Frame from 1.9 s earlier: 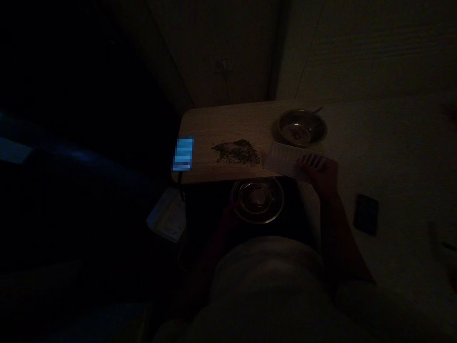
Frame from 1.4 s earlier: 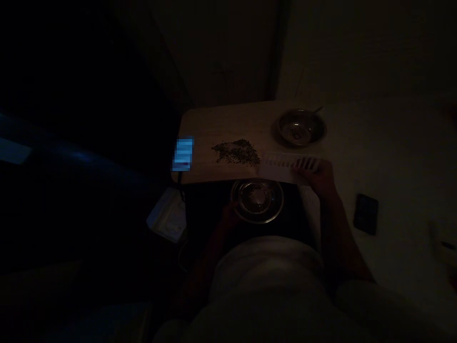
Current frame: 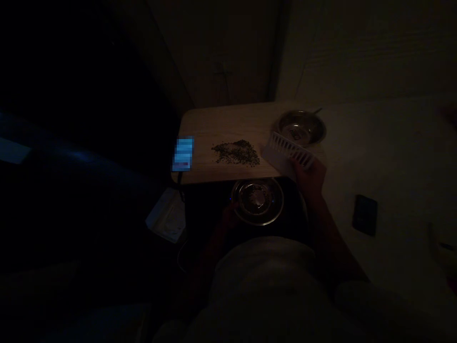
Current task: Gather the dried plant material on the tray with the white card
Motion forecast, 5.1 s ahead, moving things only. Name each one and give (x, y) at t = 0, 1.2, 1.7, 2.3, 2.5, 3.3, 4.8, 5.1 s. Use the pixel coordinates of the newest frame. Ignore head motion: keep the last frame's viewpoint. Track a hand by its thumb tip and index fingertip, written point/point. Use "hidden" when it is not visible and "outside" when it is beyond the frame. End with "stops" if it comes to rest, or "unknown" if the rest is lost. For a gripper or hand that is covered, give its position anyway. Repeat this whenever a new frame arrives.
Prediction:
white slotted card: (287, 157) (260, 161) (265, 153) (254, 164) (250, 166) (251, 157) (253, 160) (253, 162)
pile of dried plant material: (238, 153) (234, 154) (233, 155) (235, 149) (235, 150) (227, 152) (231, 153) (231, 152)
right hand: (292, 160)/(294, 156) (262, 165)/(262, 161) (268, 158)/(267, 155) (262, 167)/(263, 166) (257, 168)/(257, 166) (258, 158)/(259, 158) (260, 163)/(259, 162) (261, 164)/(261, 165)

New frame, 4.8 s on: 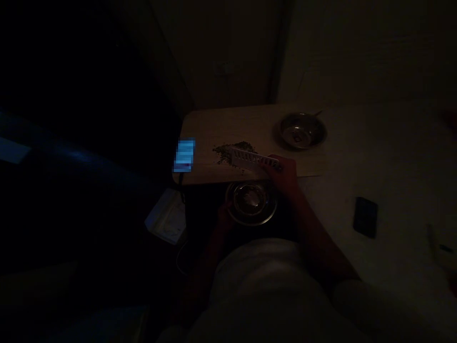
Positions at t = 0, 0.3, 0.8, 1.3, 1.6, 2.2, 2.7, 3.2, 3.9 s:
white slotted card: (255, 162) (255, 164) (259, 163) (263, 167) (261, 171) (248, 164) (255, 165) (240, 163) (250, 159)
right hand: (262, 164)/(261, 164) (262, 165)/(262, 166) (266, 165)/(267, 165) (268, 168)/(270, 170) (269, 172)/(273, 173) (255, 168)/(255, 166) (263, 168)/(265, 168) (247, 169)/(246, 166) (258, 164)/(257, 161)

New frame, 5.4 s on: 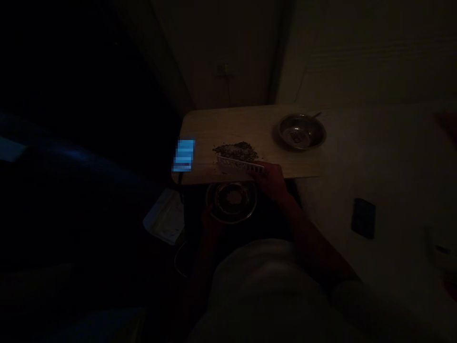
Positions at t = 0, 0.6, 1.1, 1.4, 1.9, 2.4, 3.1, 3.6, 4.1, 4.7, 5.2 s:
white slotted card: (241, 168) (236, 171) (236, 173) (244, 168) (243, 169) (247, 169) (235, 162) (240, 171) (253, 166) (257, 158) (256, 161)
right hand: (249, 172)/(248, 170) (246, 174)/(244, 172) (246, 176)/(244, 174) (250, 171)/(250, 171) (250, 172)/(249, 171) (254, 172)/(255, 172) (240, 169)/(240, 168) (248, 172)/(250, 172) (260, 170)/(262, 169) (263, 162)/(262, 162) (261, 164)/(262, 165)

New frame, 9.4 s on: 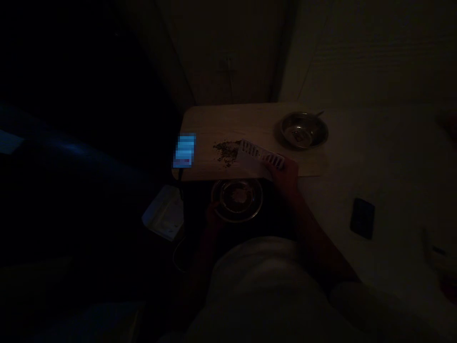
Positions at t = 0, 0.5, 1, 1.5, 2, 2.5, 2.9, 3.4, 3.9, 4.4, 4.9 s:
white slotted card: (259, 157) (250, 162) (248, 164) (240, 162) (239, 155) (248, 151) (251, 147) (244, 151) (245, 149) (248, 154) (240, 161)
pile of dried plant material: (231, 152) (234, 148) (236, 148) (241, 146) (242, 145) (225, 149) (235, 152) (237, 155) (237, 154) (230, 152) (242, 147)
right hand: (265, 162)/(266, 161) (256, 166)/(256, 164) (257, 168)/(256, 167) (247, 168)/(247, 164) (244, 160)/(245, 157) (253, 155)/(254, 152) (257, 152)/(256, 149) (252, 155)/(251, 150) (252, 155)/(251, 150) (254, 158)/(253, 154) (246, 165)/(247, 162)

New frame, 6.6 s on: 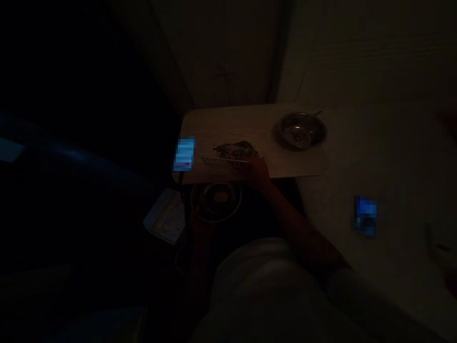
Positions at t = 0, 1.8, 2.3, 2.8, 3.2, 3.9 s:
white slotted card: (226, 167) (246, 161) (247, 163) (247, 166) (244, 169) (246, 161)
round steel bowl: (216, 200) (233, 199) stops
left hand: (199, 205)/(203, 196) (215, 202)/(220, 196) stops
right hand: (233, 165)/(232, 162) (253, 166)/(253, 163) (254, 166)/(253, 163) (253, 169)/(254, 168) (251, 172)/(252, 171) (252, 164)/(252, 162)

